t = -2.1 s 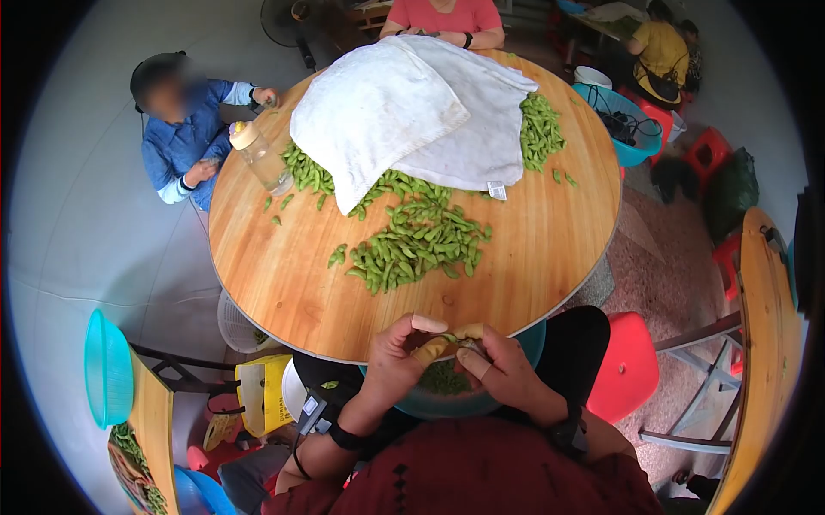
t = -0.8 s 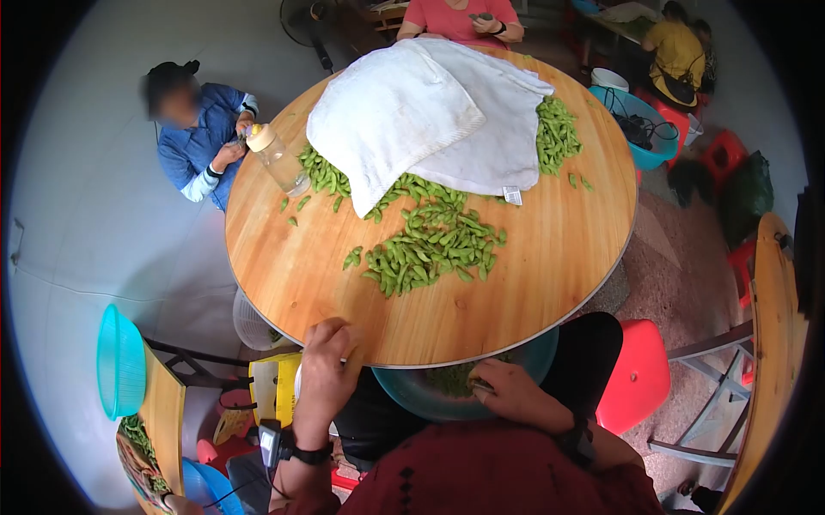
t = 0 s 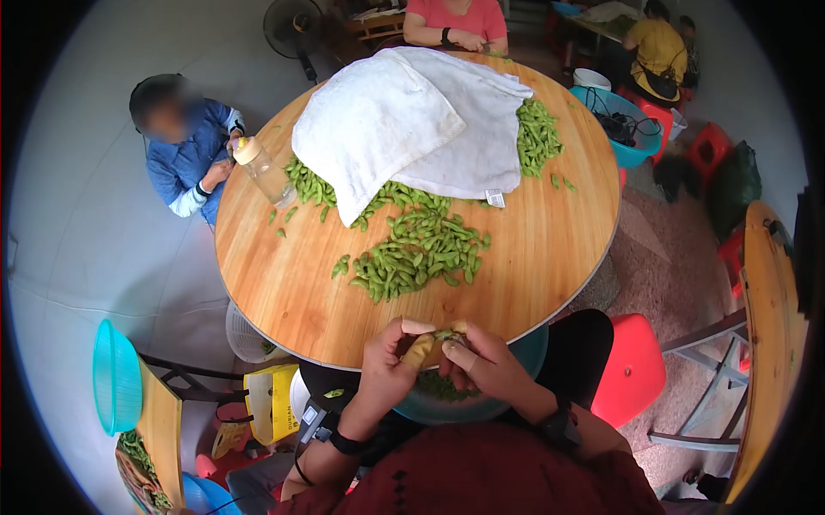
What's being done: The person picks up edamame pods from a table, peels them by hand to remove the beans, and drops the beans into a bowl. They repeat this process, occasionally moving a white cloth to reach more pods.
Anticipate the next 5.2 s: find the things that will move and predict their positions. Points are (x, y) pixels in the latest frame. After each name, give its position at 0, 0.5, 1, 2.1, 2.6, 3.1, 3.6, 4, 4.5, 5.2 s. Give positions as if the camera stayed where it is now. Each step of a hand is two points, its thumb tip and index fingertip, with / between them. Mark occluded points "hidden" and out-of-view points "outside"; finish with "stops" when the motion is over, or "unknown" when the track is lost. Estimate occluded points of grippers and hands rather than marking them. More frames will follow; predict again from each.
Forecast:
green edamame pod: (445, 336) (450, 333) (446, 362) (453, 360) (463, 347) (473, 343) (467, 349) (456, 361) (449, 362) hidden
left hand: (428, 343)/(430, 330) (435, 344)/(445, 319) (430, 370)/(446, 351) (446, 374)/(450, 357) (453, 357)/(457, 339) (453, 364)/(462, 342) (466, 360)/(459, 349) (444, 361)/(447, 354) (442, 371)/(435, 354) (386, 291)/(390, 274)
right hand: (449, 346)/(440, 342) (460, 347)/(449, 342) (455, 366)/(446, 366) (461, 370)/(468, 373) (468, 356)/(468, 347) (471, 350)/(474, 340) (471, 350)/(467, 337) (463, 366)/(459, 353) (464, 367)/(462, 356) (453, 397)/(449, 389)

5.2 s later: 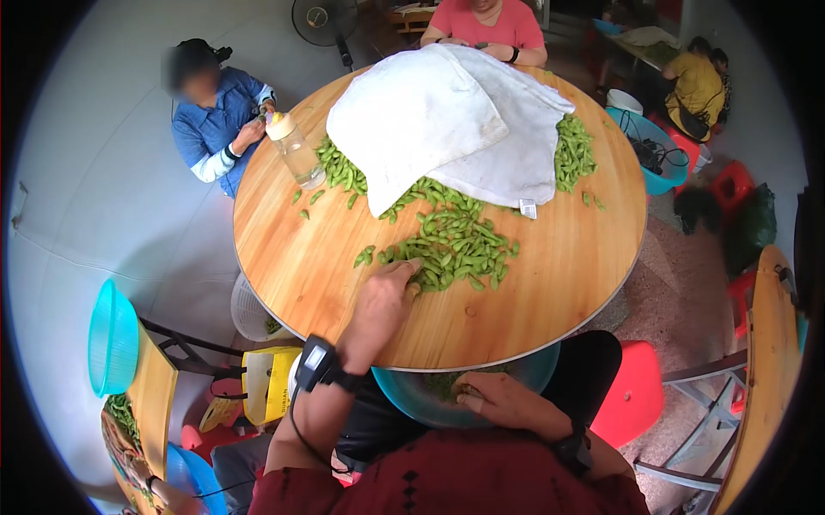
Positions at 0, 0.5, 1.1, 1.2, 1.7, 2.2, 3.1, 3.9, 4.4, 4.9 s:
green edamame pod: hidden (451, 310) (460, 321) (464, 324) (462, 359) (457, 368) (475, 388) (478, 379) (464, 377) (464, 373)
left hand: (411, 287)/(418, 271) (432, 319)/(440, 303) (448, 337)/(457, 312) (451, 342)/(460, 316) (448, 369)/(461, 343) (449, 366)/(457, 353) (470, 392)/(482, 384) (465, 391)/(469, 380) (466, 388)/(460, 372) (462, 395)/(460, 389)
right hand: (466, 402)/(462, 393) (458, 337)/(449, 323) (470, 345)/(460, 330) (472, 348)/(462, 334) (474, 364)/(461, 357) (472, 376)/(471, 363) (484, 400)/(490, 389) (486, 388)/(486, 374) (481, 375)/(476, 370) (471, 381)/(470, 383)

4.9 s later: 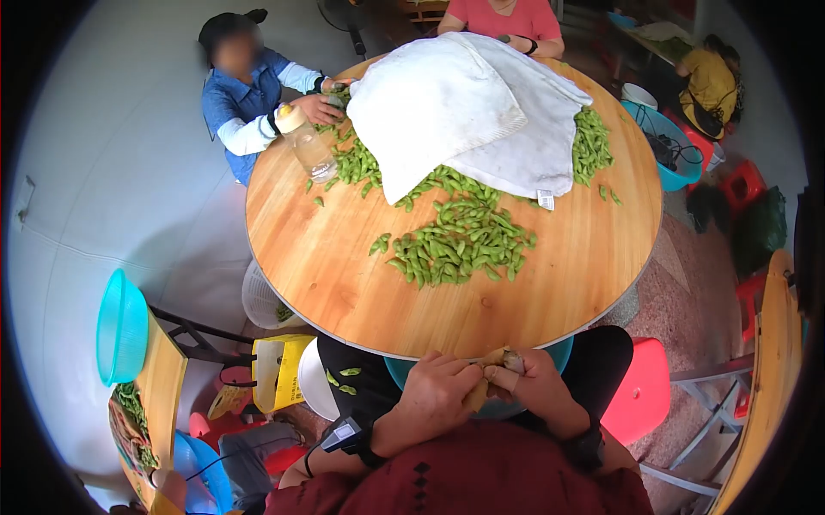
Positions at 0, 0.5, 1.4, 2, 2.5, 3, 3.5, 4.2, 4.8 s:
green edamame pod: hidden hidden hidden (378, 245) (436, 304) (471, 333) (483, 361) (504, 354) hidden
left hand: (477, 387)/(476, 381) (485, 403)/(477, 394) (474, 391)/(485, 372) (369, 258)/(375, 244) (424, 313)/(429, 298) (440, 348)/(453, 331) (469, 370)/(472, 362) (481, 361)/(496, 349) (359, 324)/(354, 316)
right hand: (487, 373)/(485, 375) (488, 381)/(488, 381) (489, 383)/(484, 378) (483, 390)/(472, 393) (469, 337)/(475, 332) (482, 350)/(491, 342) (491, 368)/(497, 369) (498, 364)/(498, 351) (489, 396)/(490, 387)

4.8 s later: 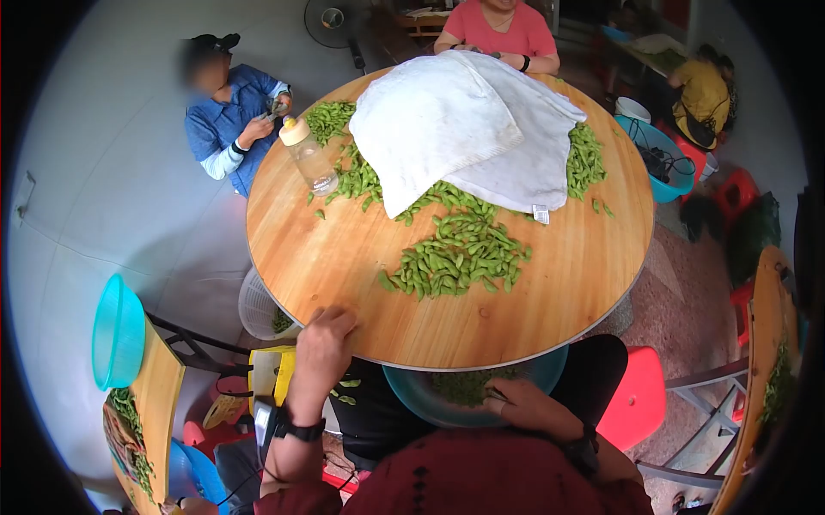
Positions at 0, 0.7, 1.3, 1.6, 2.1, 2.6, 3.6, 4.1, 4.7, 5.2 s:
green edamame pod: (385, 279) (399, 282) (485, 345) (493, 354) (494, 363) (485, 368) (491, 376) (482, 381) hidden hidden
left hand: (362, 333)/(356, 326) (390, 299)/(398, 285) (470, 355)/(485, 337) (473, 366)/(497, 337) (485, 373)/(495, 351) (476, 371)/(484, 359) (480, 382)/(484, 375) (465, 397)/(471, 379) (462, 273)/(474, 260) (494, 309)/(502, 296)
right hand: (488, 403)/(488, 395) (482, 388)/(477, 387) (497, 362)/(488, 356) (501, 364)/(490, 357) (502, 368)/(489, 363) (493, 378)/(487, 375) (502, 374)/(501, 366) (484, 393)/(488, 378) (492, 396)/(486, 382) (516, 356)/(507, 352)

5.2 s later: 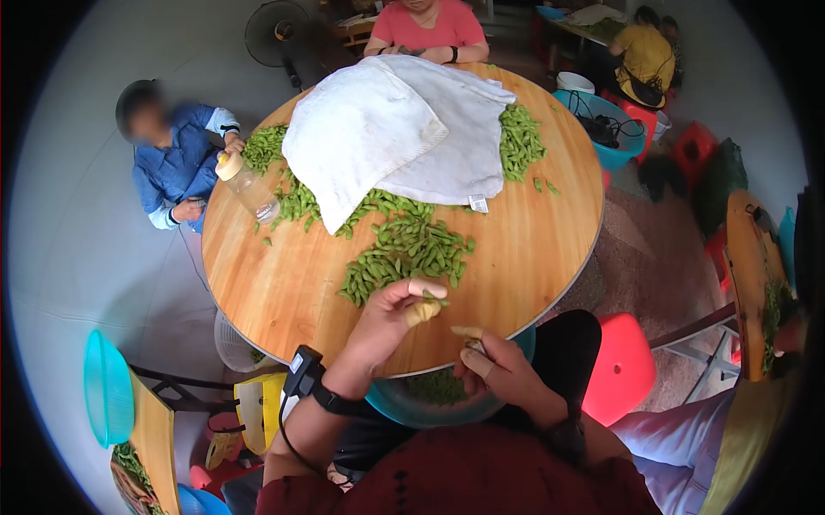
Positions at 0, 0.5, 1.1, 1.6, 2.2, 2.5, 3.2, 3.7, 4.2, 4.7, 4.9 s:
green edamame pod: (434, 300) (452, 336) (460, 378) (458, 357) hidden hidden hidden hidden hidden hidden hidden
green edamame pod: hidden hidden hidden hidden hidden hidden (438, 332) (440, 352) (449, 355) (451, 360) (452, 371)
left hand: (435, 309)/(441, 295) (450, 343)/(455, 330) (447, 381)/(453, 370) (445, 367)/(445, 359) (385, 333)/(389, 310) (410, 297)/(411, 284) (419, 343)/(437, 319) (442, 361)/(446, 343) (436, 355)/(444, 349) (443, 376)/(440, 353) (437, 399)/(435, 373)
right hand: (465, 352)/(458, 349) (463, 355)/(463, 342) (467, 377)/(462, 383) (455, 361)/(450, 365) (451, 391)/(453, 380) (462, 383)/(463, 384) (451, 342)/(445, 342) (460, 351)/(445, 351) (454, 360)/(459, 351) (447, 374)/(456, 359) (446, 389)/(445, 377)

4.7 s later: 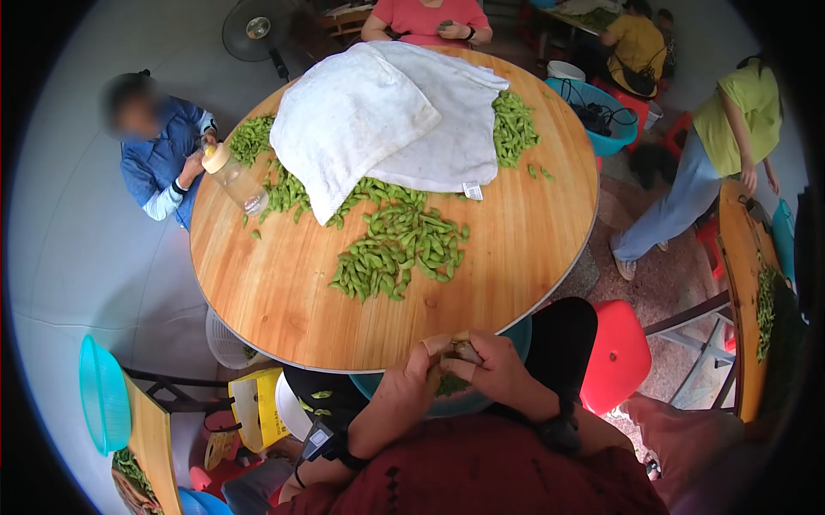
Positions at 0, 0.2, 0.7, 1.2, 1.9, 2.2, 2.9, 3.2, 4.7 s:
green edamame pod: hidden hidden hidden hidden (443, 321) (445, 323) (447, 325) (448, 326) (441, 340)
left hand: (443, 369)/(439, 345) (437, 392)/(434, 366) (405, 299)/(401, 288) (411, 291)/(411, 278) (438, 333)/(449, 314) (439, 334)/(449, 312) (433, 334)/(441, 312) (434, 333)/(448, 315) (432, 354)/(435, 338)
right hand: (447, 366)/(455, 351) (446, 381)/(444, 369) (463, 382)/(460, 374) (444, 351)/(445, 360) (441, 329)/(431, 319) (449, 334)/(435, 329) (460, 350)/(442, 351) (465, 338)/(452, 343) (449, 348)/(442, 349)

